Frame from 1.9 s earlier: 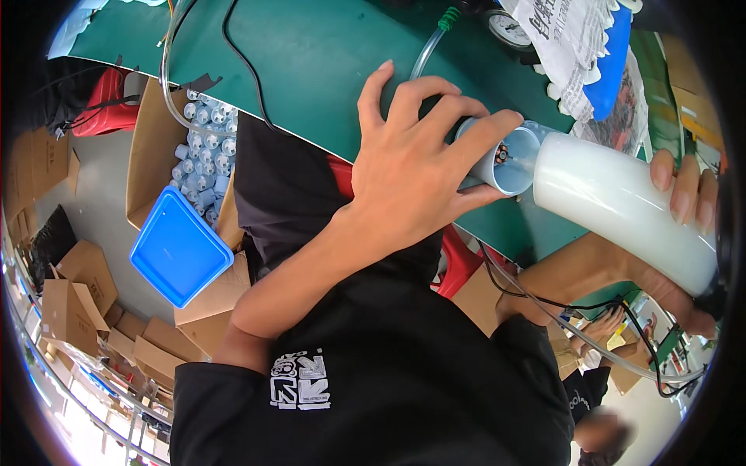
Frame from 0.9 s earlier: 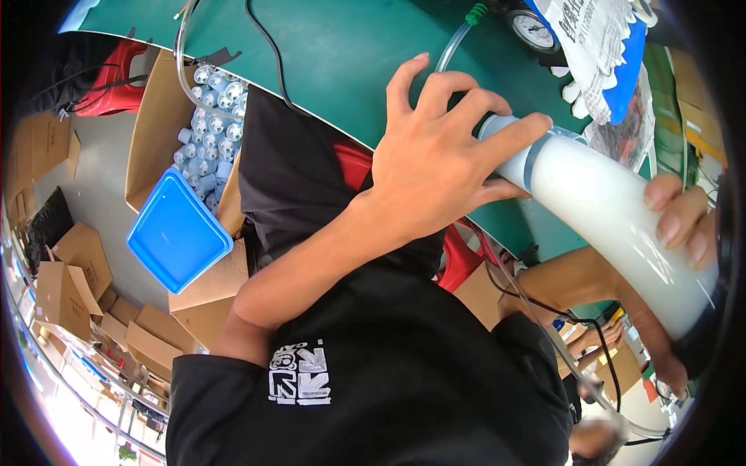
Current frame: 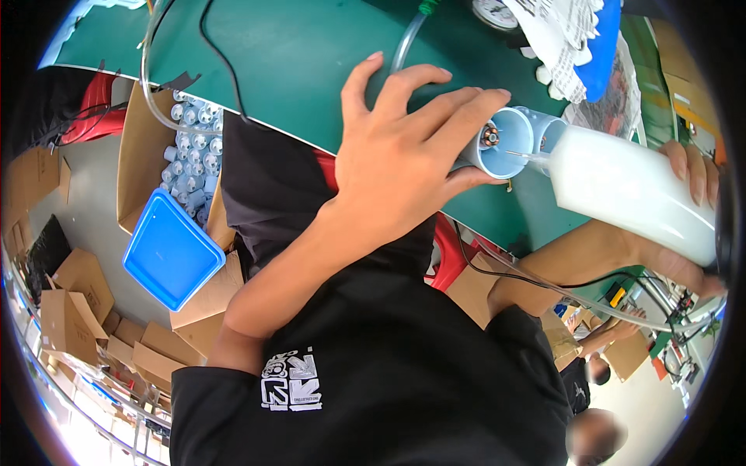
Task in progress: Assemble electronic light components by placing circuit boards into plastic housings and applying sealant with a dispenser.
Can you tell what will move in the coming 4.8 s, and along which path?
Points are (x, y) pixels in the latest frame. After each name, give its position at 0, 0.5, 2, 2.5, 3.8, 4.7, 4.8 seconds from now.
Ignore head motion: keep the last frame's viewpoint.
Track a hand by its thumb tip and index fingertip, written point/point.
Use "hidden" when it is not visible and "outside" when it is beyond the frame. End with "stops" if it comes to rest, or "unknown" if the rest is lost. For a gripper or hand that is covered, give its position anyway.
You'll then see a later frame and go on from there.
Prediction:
white sealant dispenser with green cap: (639, 192) (635, 173) (628, 184) (651, 198) (636, 189) (659, 209) (658, 247)
light blue plastic housing: (497, 143) (494, 145) (496, 144) (476, 113) stops
left hand: (483, 170)/(499, 103) (478, 169)/(492, 101) (477, 167)/(494, 101) (501, 176)/(531, 114) (507, 168)/(530, 113) (485, 177)/(521, 85) (461, 162)/(481, 69)

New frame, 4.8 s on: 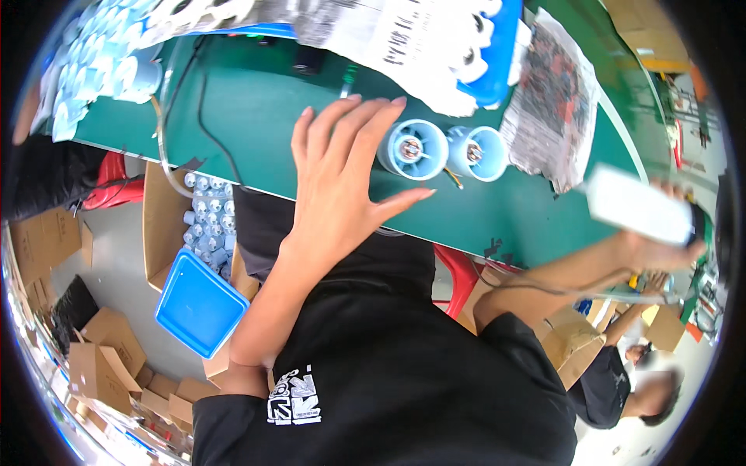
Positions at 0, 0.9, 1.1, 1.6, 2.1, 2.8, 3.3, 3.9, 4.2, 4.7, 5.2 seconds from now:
white sealant dispenser with green cap: (643, 210) (584, 225) stops
light blue plastic housing: (413, 149) (419, 145) (422, 143) (418, 148) (386, 152) (412, 182) (406, 169) (201, 194) (104, 134) (81, 117) (81, 117)
white round finned insert: hidden (245, 3) outside outside (434, 165) (417, 181) (407, 167) (198, 192) (100, 132) (72, 116) (72, 116)
left hand: (416, 190)/(402, 112) (423, 176)/(407, 116) (425, 171)/(406, 108) (423, 173)/(406, 115) (395, 176)/(382, 122) (408, 202)/(414, 145) (393, 192)/(403, 136) (256, 209)/(204, 165) (125, 135)/(92, 134) (131, 151)/(123, 142) (458, 183)/(458, 120)
right hand: (695, 248)/(681, 191) (469, 64)/(468, 23) (279, 35)/(234, 20) (323, 31)/(304, 16) (455, 195)/(460, 189) (443, 182)/(455, 171) (443, 189)/(455, 220) (522, 214)/(493, 232) (503, 187)/(478, 210) (467, 208)/(455, 230) outside

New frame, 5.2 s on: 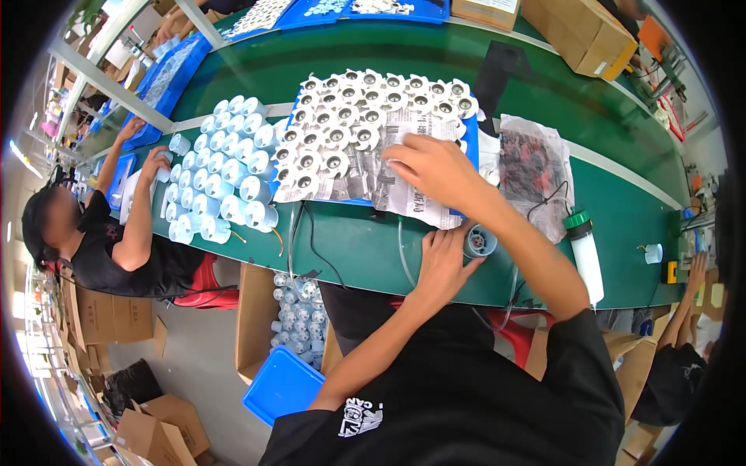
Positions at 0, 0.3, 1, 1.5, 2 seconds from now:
light blue plastic housing: (480, 241) (454, 259) (446, 265) (449, 263) (452, 259)
white round finned insert: (365, 136) (361, 136) (461, 241) (450, 259) (449, 258)
left hand: (479, 262)/(466, 223) (455, 275)/(447, 243) (446, 280)/(439, 248) (447, 280)/(441, 245) (451, 279)/(444, 243)
right hand: (397, 164)/(398, 158) (375, 154)/(368, 149) (475, 261)/(472, 256) (465, 257)/(472, 247) (484, 246)/(491, 269)

